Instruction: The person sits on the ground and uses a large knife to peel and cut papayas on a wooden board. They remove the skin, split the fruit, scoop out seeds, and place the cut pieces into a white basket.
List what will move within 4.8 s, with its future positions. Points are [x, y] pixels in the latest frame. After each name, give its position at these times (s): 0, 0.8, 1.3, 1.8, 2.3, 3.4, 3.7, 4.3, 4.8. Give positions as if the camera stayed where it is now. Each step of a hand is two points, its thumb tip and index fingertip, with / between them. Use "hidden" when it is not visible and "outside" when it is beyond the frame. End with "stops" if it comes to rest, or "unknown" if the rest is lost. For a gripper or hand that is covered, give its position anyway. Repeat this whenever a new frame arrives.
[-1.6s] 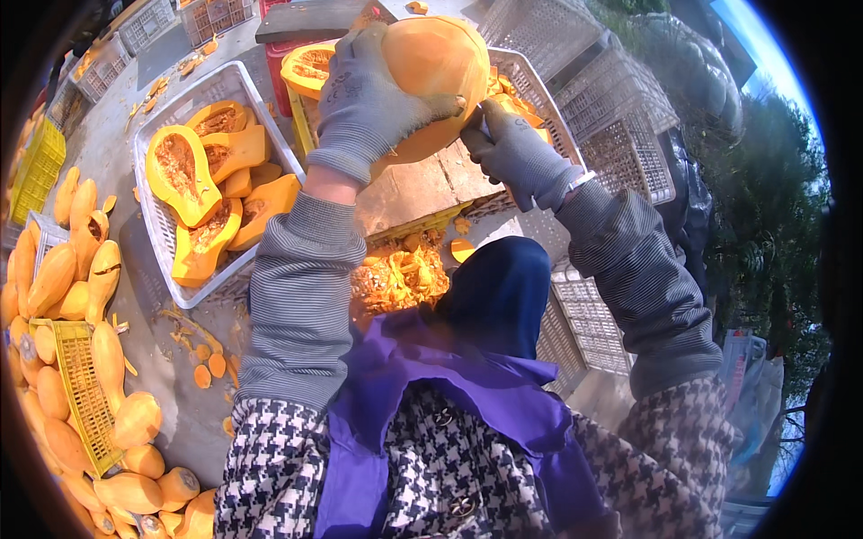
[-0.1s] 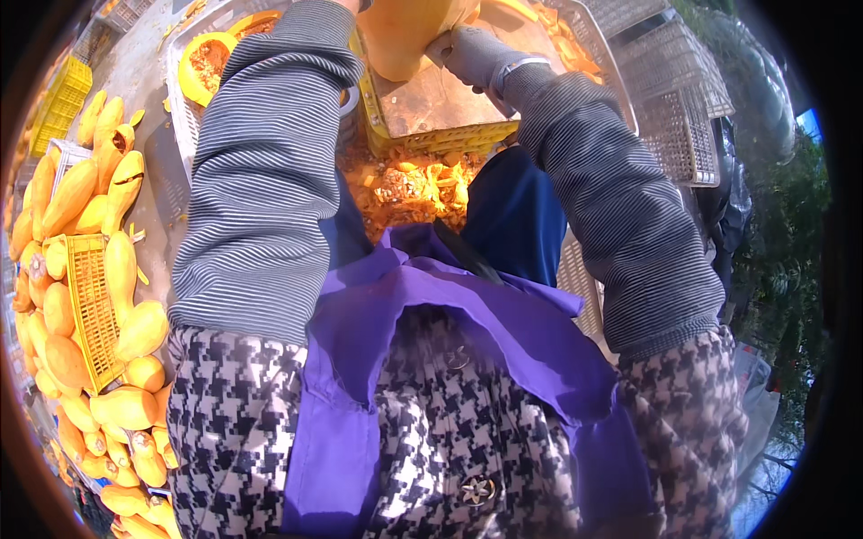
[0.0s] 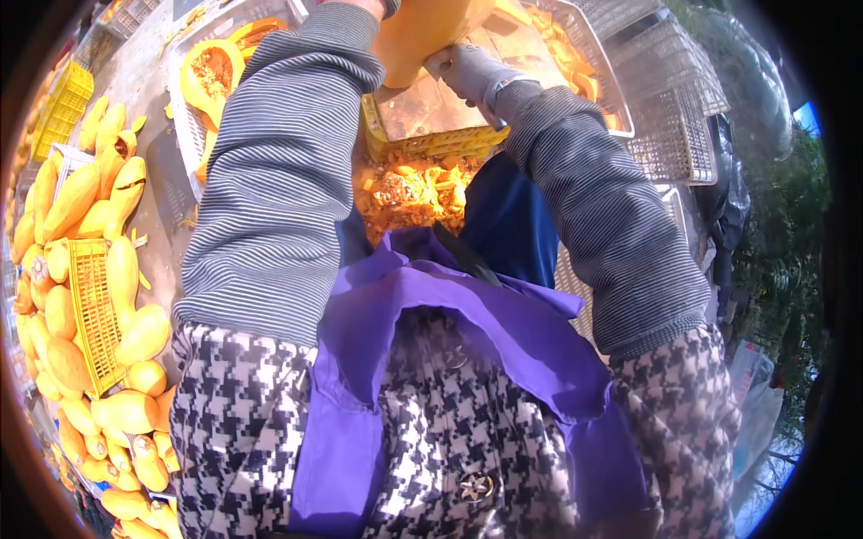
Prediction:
steel cleaver: hidden hidden [391, 88] [415, 78] [394, 56] [428, 48] [455, 52] [462, 52] hidden
long peeled papaya: [421, 35] [401, 48] [301, 43] [229, 88] stops
blue plastic crate: hidden hidden hidden [333, 527] [333, 527] [342, 503] [343, 496] [331, 502] [259, 516]
left hand: outside outside [206, 23]/[192, 18] [261, 420]/[255, 426] [318, 458]/[318, 466] [318, 501]/[322, 502] [315, 509]/[317, 507] [311, 506]/[318, 525] [185, 362]/[169, 376]
right hand: [434, 59]/[432, 70] [414, 70]/[428, 71] [403, 107]/[413, 93] [425, 96]/[435, 83] [418, 81]/[431, 73] [481, 80]/[488, 59] [493, 83]/[506, 76] [506, 84]/[510, 80] [516, 95]/[529, 92]

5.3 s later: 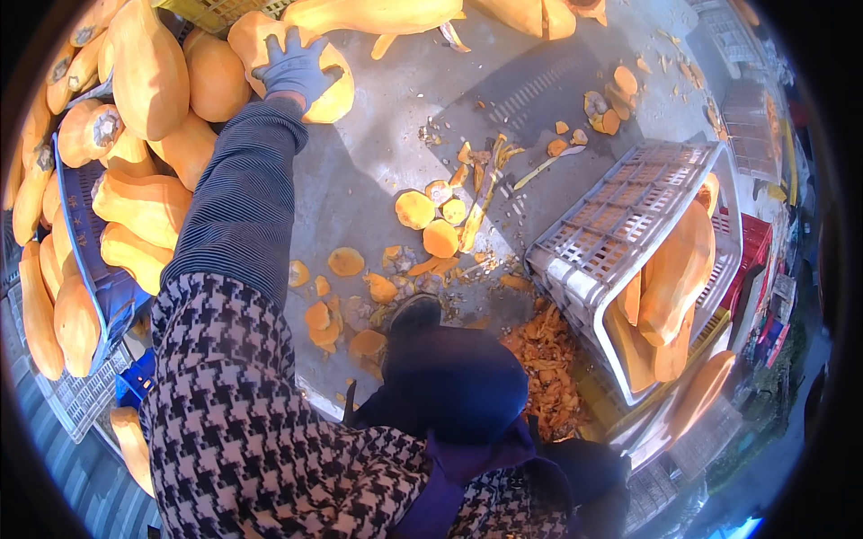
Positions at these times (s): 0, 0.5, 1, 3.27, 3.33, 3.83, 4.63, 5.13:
steel cleaver: hidden hidden hidden [605, 463] [605, 463] [618, 451] [591, 493] [613, 498]
plump peeled papaya: [294, 67] [287, 80] [333, 83] [655, 443] [649, 436] [656, 421] [652, 403] [651, 423]
left hand: [333, 75]/[320, 41] [280, 55]/[231, 47] [338, 84]/[323, 37] [676, 458]/[707, 407] [664, 454]/[693, 405] [646, 430]/[690, 419] [660, 425]/[681, 401] [620, 444]/[660, 430]
right hand: [616, 448]/[615, 450] [615, 445]/[614, 448] [609, 452]/[608, 456] [662, 463]/[663, 446] [653, 457]/[654, 441] [612, 447]/[622, 436] [550, 516]/[568, 506] [584, 510]/[586, 491]

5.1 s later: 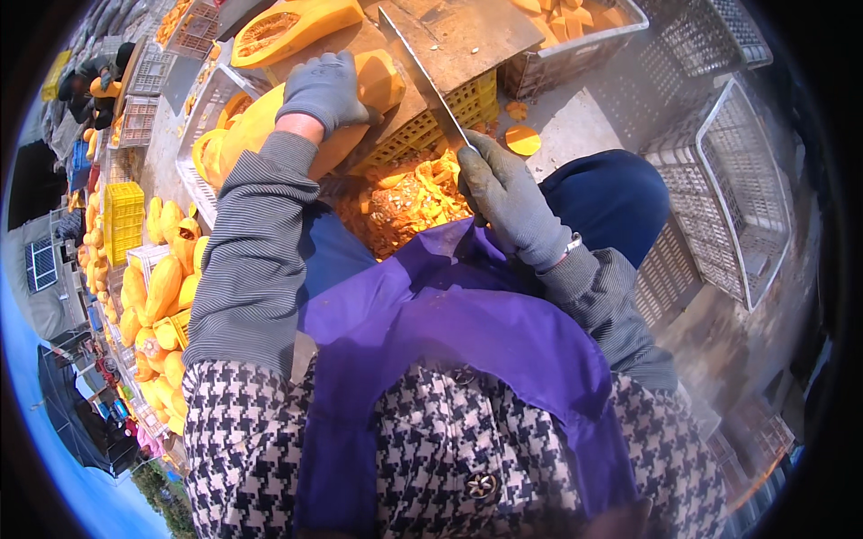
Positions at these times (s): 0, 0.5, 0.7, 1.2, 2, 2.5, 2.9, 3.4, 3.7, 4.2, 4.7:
steel cleaver: [429, 92] [419, 92] [410, 73] [407, 73] [475, 55] [449, 65] outside [304, 23] outside outside outside
plump peeled papaya: [303, 124] [296, 127] [295, 125] [298, 130] [317, 92] [305, 87] [300, 113] [273, 135] [273, 70] [283, 43] [287, 37]
left hand: [377, 116]/[341, 59] [374, 113]/[348, 68] [377, 113]/[348, 66] [378, 113]/[356, 66] [341, 80]/[346, 35] [306, 29]/[296, 10] [218, 169]/[245, 148] [189, 175]/[221, 147] [265, 99]/[198, 60] [291, 65]/[215, 27] [307, 61]/[233, 22]
right hand: [460, 156]/[455, 146] [443, 135]/[445, 151] [411, 98]/[427, 131] [402, 79]/[414, 117] [467, 90]/[474, 99] [519, 91]/[510, 76] [371, 21]/[370, 24] [309, 52]/[310, 53] [349, 21]/[356, 19] outside outside

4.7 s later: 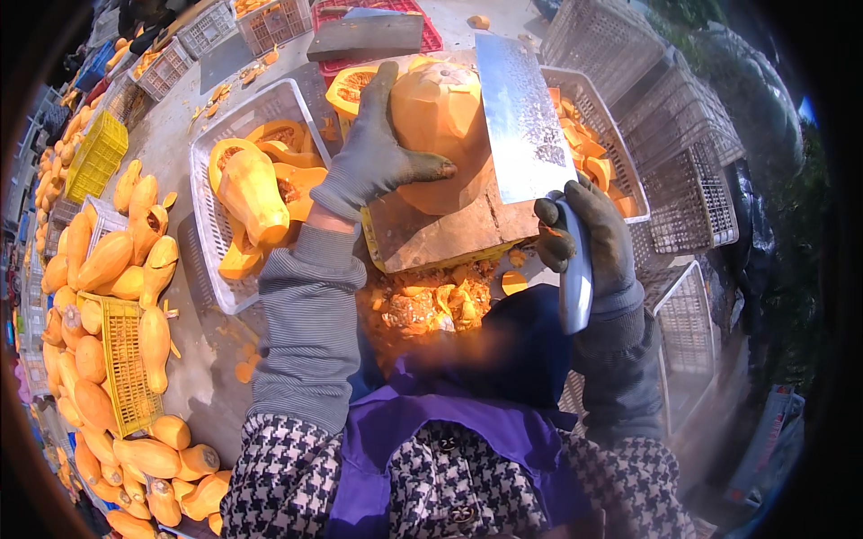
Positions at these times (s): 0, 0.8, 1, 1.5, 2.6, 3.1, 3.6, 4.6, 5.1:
steel cleaver: [527, 135] [497, 111] [474, 96] [512, 102] [514, 131] [510, 119] [590, 128] [530, 106] [534, 99]
plump peeled papaya: [440, 132] [447, 122] [448, 119] [473, 125] [479, 137] [481, 150] [485, 151] stops
left hand: [447, 169]/[395, 72] [468, 157]/[411, 80] [471, 161]/[417, 84] [483, 176]/[417, 92] [498, 182]/[446, 117] [476, 212]/[417, 137] [456, 201]/[423, 119] [451, 188]/[422, 116] [454, 182]/[421, 109]
right hand: [576, 181]/[555, 177] [537, 152]/[516, 151] [499, 134]/[484, 137] [548, 144]/[535, 148] [525, 149]/[505, 146] [547, 175]/[523, 176] [623, 216]/[614, 199] [621, 179]/[612, 165] [597, 162]/[596, 163]

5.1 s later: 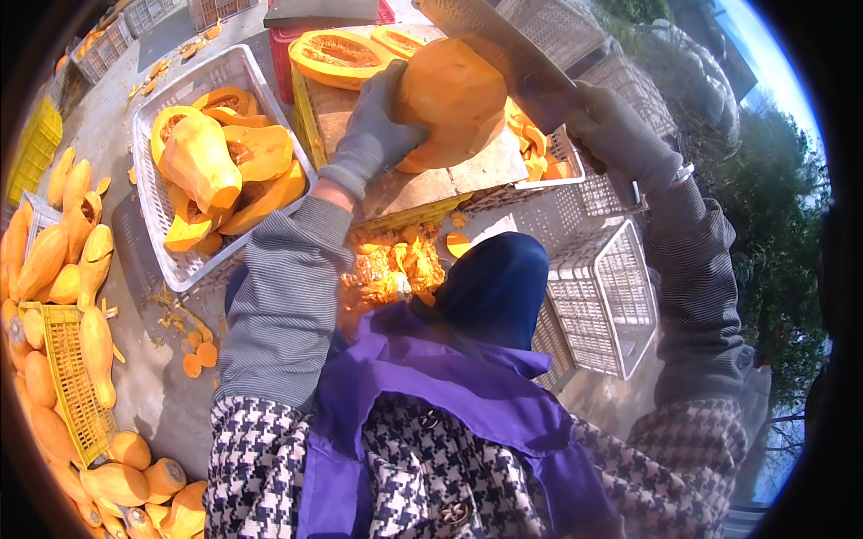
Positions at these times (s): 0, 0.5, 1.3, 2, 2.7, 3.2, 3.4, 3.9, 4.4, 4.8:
steel cleaver: [510, 59] [517, 106] [504, 134] [417, 132] [414, 129] [400, 148] [397, 162] [325, 140] [307, 135] [348, 147]
plump peeled papaya: [450, 102] [455, 102] [436, 116] [376, 239] [294, 195] [247, 91] stops
papaya half with seeds: hidden hidden hidden [482, 81] [482, 81] [482, 81] [476, 84] [463, 93] [377, 96] [202, 93]
left hand: [425, 130]/[396, 64] [460, 129]/[411, 72] [421, 37]/[422, 30] [323, 173]/[337, 170] [286, 219]/[281, 206] [388, 92]/[371, 85] [437, 92]/[406, 72] [461, 108]/[436, 99] [380, 113]/[374, 109] [104, 238]/[112, 220]
right hand: [563, 111]/[557, 114] [511, 118]/[513, 119] [497, 144]/[492, 128] [463, 163]/[459, 160] [451, 164]/[454, 159] [423, 197]/[424, 181] [417, 195]/[414, 181] [378, 199]/[373, 175] [384, 196]/[379, 177] [397, 183]/[395, 165]

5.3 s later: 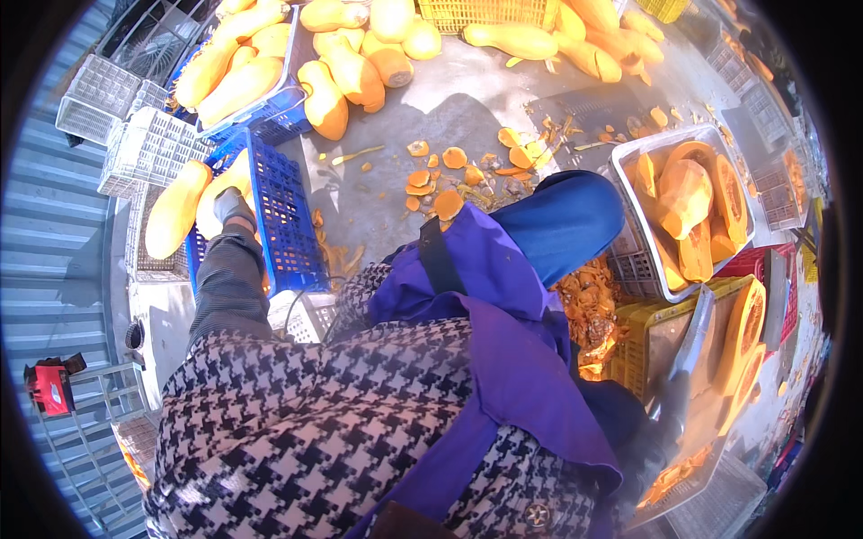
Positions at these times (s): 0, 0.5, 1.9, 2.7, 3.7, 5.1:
steel cleaver: [693, 337] [698, 354] hidden hidden [707, 331] [698, 408]
peeled papaya with stem: [353, 75] [353, 75] [353, 75] [477, 140] [685, 157] [699, 326]
blue plastic crate: [263, 218] [262, 225] [254, 165] [254, 165] hidden hidden
left hand: [234, 184]/[237, 187] [291, 197]/[251, 206] [347, 57]/[331, 43] [463, 102]/[459, 104] [664, 96]/[684, 58] [670, 339]/[712, 340]
right hand: [665, 377]/[672, 377] [667, 424]/[666, 423] [707, 386]/[703, 389] [522, 171]/[531, 183] [693, 274]/[696, 281] [672, 432]/[684, 426]

